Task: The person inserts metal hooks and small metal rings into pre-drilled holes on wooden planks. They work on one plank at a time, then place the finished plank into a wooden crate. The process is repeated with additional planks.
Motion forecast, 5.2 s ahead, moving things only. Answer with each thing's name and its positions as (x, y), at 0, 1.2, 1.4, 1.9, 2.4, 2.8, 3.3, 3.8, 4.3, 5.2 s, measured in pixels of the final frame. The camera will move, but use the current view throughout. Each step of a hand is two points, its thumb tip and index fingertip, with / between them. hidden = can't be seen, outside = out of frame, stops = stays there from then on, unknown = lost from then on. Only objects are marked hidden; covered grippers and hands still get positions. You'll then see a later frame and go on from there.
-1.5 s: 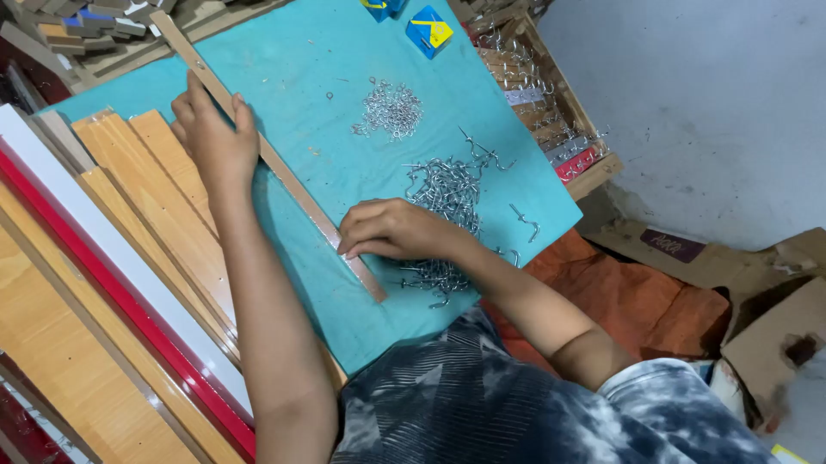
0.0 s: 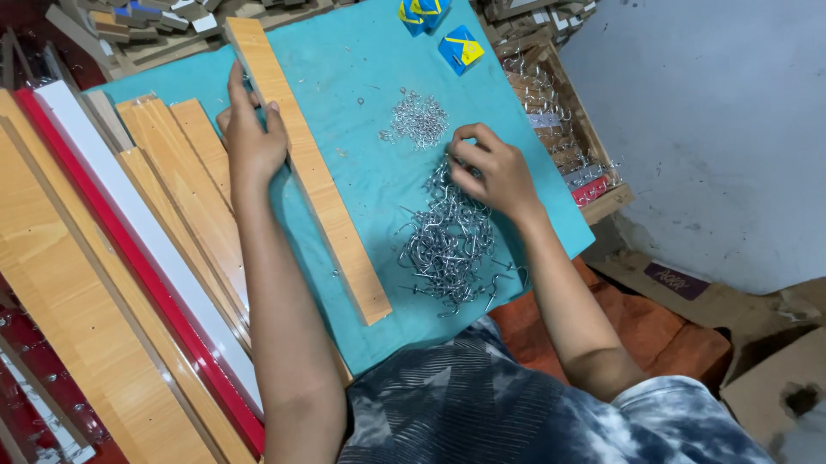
metal screw hook: hidden (460, 157) (480, 143) (474, 145) (453, 163) (422, 173) (355, 133) (322, 155) (319, 167) (317, 184)
metal screw hook: hidden hidden hidden hidden hidden (400, 169) (320, 131) (185, 87) (163, 98) (130, 91)
left hand: (268, 105)/(236, 64) (268, 106)/(242, 68) (268, 106)/(242, 68) (270, 104)/(244, 67) (270, 101)/(243, 63) (277, 107)/(256, 67) (335, 137)/(347, 134) (235, 77)/(250, 82) (239, 80)/(253, 85) (220, 78)/(234, 80)
right hand: (453, 157)/(450, 158) (467, 143)/(461, 142) (469, 142)/(464, 148) (486, 131)/(479, 138) (465, 149)/(448, 149) (435, 154)/(426, 161) (353, 121)/(349, 120) (318, 174)/(339, 161) (321, 172)/(334, 166) (320, 190)/(328, 175)

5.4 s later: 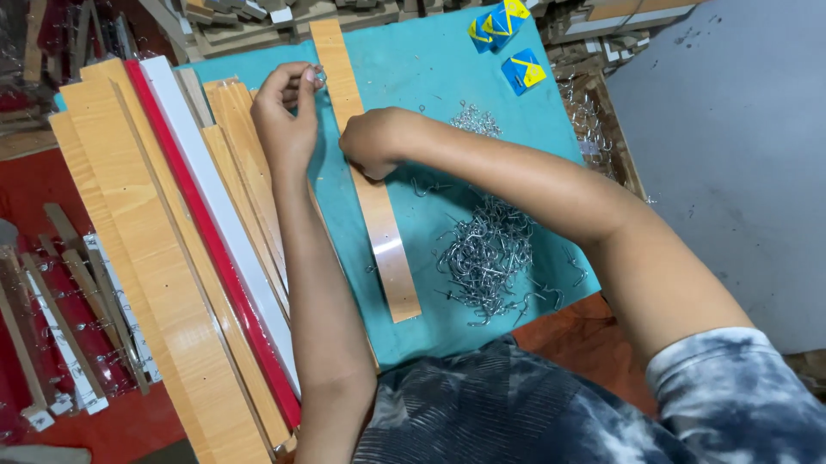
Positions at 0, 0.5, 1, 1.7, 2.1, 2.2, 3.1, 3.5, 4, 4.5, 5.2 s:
light wood plank with drilled holes: (369, 184) (369, 184) (369, 184) (362, 178) (367, 182) (367, 182) (366, 179) (385, 207) (381, 205) (377, 207) (374, 213)
metal screw hook: (364, 175) (357, 163) (378, 190) stops
metal screw hook: (318, 77) (332, 87) (348, 92) (360, 89) (337, 85) (336, 85) (361, 114) stops
metal screw hook: (427, 188) (427, 188) (427, 188) (427, 188) (427, 188) (427, 188) (422, 188) (407, 92) (371, 36) (364, 51) (341, 60)
left hand: (306, 71)/(316, 72) (330, 81)/(338, 73) (336, 88)/(313, 55) (315, 92)/(318, 70) (314, 84)/(316, 64) (314, 80)/(315, 62) (340, 84)/(351, 69) (366, 115)/(375, 119) (345, 106)/(338, 74) (348, 117)/(335, 77) (347, 131)/(317, 78)
right hand: (373, 170)/(378, 164) (363, 183)/(385, 156) (346, 102)/(342, 86) (355, 88)/(357, 91) (336, 97)/(335, 94) (338, 99)/(333, 96) (424, 204)/(425, 189) (396, 119)/(393, 98) (358, 49)/(357, 36) (353, 47)/(361, 51) (336, 63)/(344, 61)

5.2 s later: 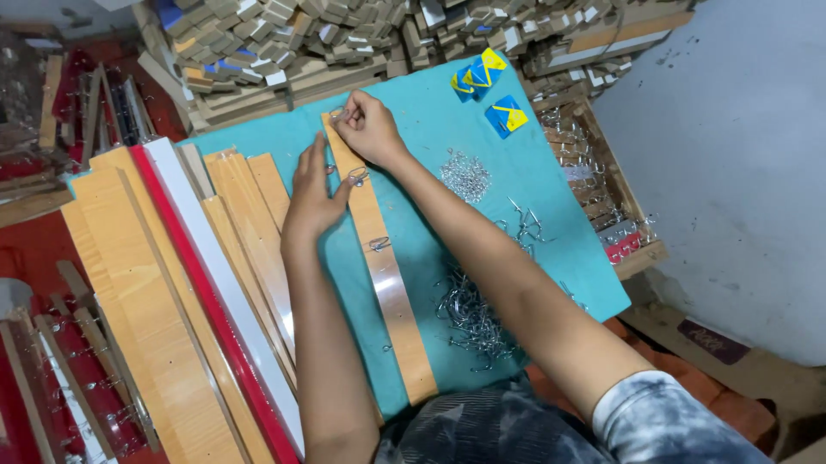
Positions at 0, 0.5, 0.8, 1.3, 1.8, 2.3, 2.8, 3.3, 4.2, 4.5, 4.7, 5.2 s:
light wood plank with drilled holes: (381, 256) (378, 250) (380, 247) (380, 250) (375, 235) (375, 235) (375, 232) (374, 232) (374, 229) stops
metal screw hook: (463, 213) (463, 213) (463, 217) (456, 239) (424, 300) (419, 291) (402, 301) (395, 297) (399, 289) stops
metal screw hook: hidden hidden hidden hidden hidden hidden hidden hidden (448, 335) (436, 354) stops
left hand: (351, 180)/(321, 134) (345, 163)/(326, 123) (332, 183)/(337, 139) (362, 174)/(358, 148) (355, 163)/(352, 140) (356, 163)/(354, 140) (355, 162)/(353, 139) (358, 162)/(354, 140) (355, 162)/(353, 139) stops
right hand: (338, 118)/(345, 116) (483, 226)/(488, 204) (460, 223)/(456, 209) (456, 240)/(457, 237) (416, 303)/(396, 294) (409, 297)/(421, 297) (418, 300)/(423, 303) (395, 301)/(404, 302) (442, 348)/(443, 341) (439, 360)/(438, 357) (437, 356)/(425, 350) (441, 366)/(423, 368)

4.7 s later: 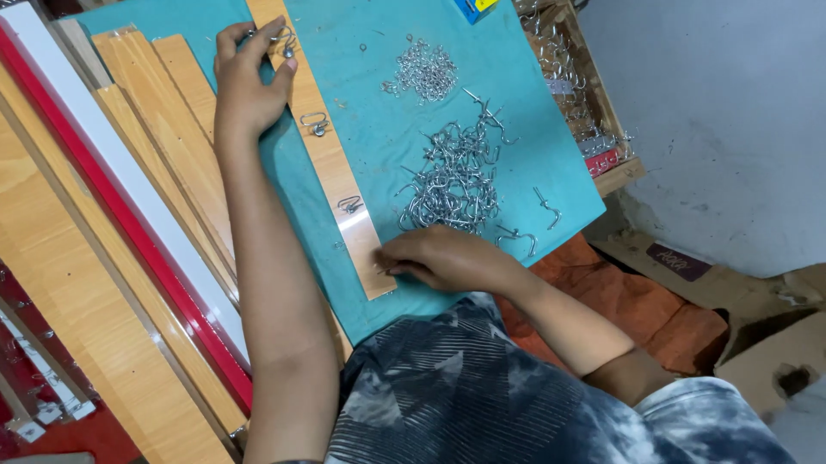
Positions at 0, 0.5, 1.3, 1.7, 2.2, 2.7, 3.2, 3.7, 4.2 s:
light wood plank with drilled holes: (319, 137) (317, 132) (324, 135) (305, 113) (521, 65) (616, 108) (596, 110) (600, 128) (607, 122)
metal screw hook: (315, 125) (315, 125) (328, 117) (305, 111) (522, 60) (675, 83) hidden hidden hidden
metal screw hook: (285, 45) (285, 45) (302, 32) (278, 18) outside (717, 61) hidden hidden hidden
metal screw hook: outside outside outside outside outside (733, 48) hidden hidden hidden
metal screw hook: (350, 205) (350, 205) (355, 201) (334, 199) (505, 162) (606, 118) hidden hidden hidden
metal screw hook: (385, 266) (385, 269) (384, 274) (359, 270) (473, 197) (563, 141) hidden hidden hidden
left hand: (289, 60)/(281, 20) (290, 57)/(280, 16) (311, 60)/(288, 12) (295, 54)/outside (571, 13)/outside (694, 42)/(661, 36) (609, 117)/(575, 117) (600, 122)/(575, 123) (615, 97)/(587, 108)
right hand: (391, 271)/(379, 266) (400, 283)/(380, 287) (389, 262)/(401, 267) (380, 293)/(379, 260) (542, 146)/(524, 115) (636, 108)/(630, 107) (603, 125)/(597, 118) (639, 150)/(630, 143) (623, 146)/(613, 140)

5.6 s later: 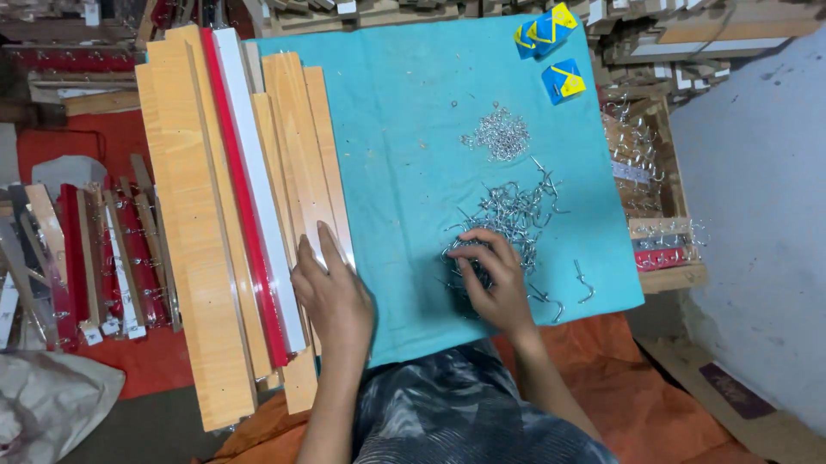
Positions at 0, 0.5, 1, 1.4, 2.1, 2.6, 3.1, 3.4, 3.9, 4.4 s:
light wood plank with drilled holes: (306, 200) (369, 198) (422, 194) (432, 185) (408, 189) (426, 129) (411, 155) (414, 146) (399, 133) (398, 143)
left hand: (342, 279)/(319, 228) (358, 263)/(333, 215) (391, 283)/(380, 219) (401, 262)/(405, 217) (336, 215)/(379, 193) (386, 184)/(380, 149) (435, 234)/(405, 176) (424, 244)/(417, 187) (414, 222)/(413, 169) (418, 235)/(414, 177)
right hand: (462, 258)/(450, 254) (438, 224)/(429, 221) (437, 181)/(427, 159) (431, 173)/(447, 155) (424, 136)/(414, 133) (392, 96)/(403, 14) (398, 147)/(398, 102) (456, 119)/(451, 109) (477, 138)/(472, 121) (464, 128)/(462, 119)

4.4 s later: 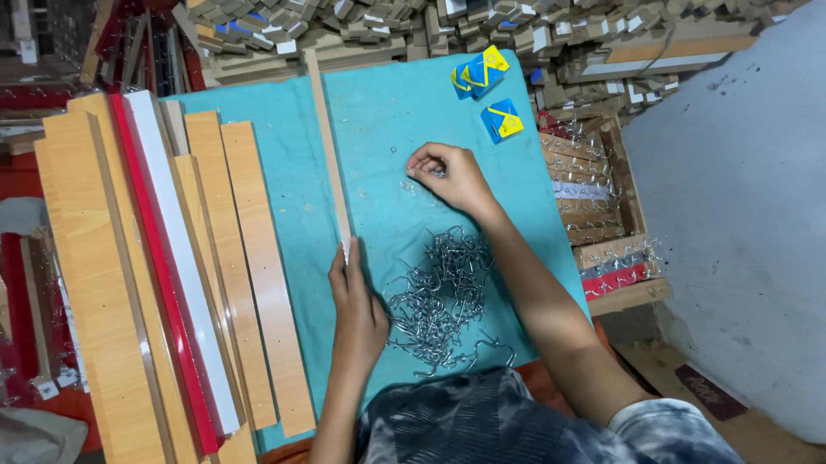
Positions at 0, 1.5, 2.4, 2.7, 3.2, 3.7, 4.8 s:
light wood plank with drilled holes: (338, 200) (338, 174) (360, 224) (356, 258) (352, 256) (364, 252) (367, 254)
small metal ring: (410, 171) (392, 93) (525, 111) (387, 142) (334, 132) (343, 134) (350, 139)
left hand: (364, 296)/(354, 238) (323, 148)/(327, 120) (366, 243)/(381, 242) (361, 277)/(374, 275) (355, 216)/(314, 169) (362, 206)/(336, 149) (367, 209)/(342, 150)
right hand: (411, 175)/(409, 166) (396, 86)/(394, 83) (532, 104)/(534, 96) (387, 139)/(385, 129) (336, 131)/(334, 125) (343, 132)/(341, 125) (350, 138)/(357, 137)

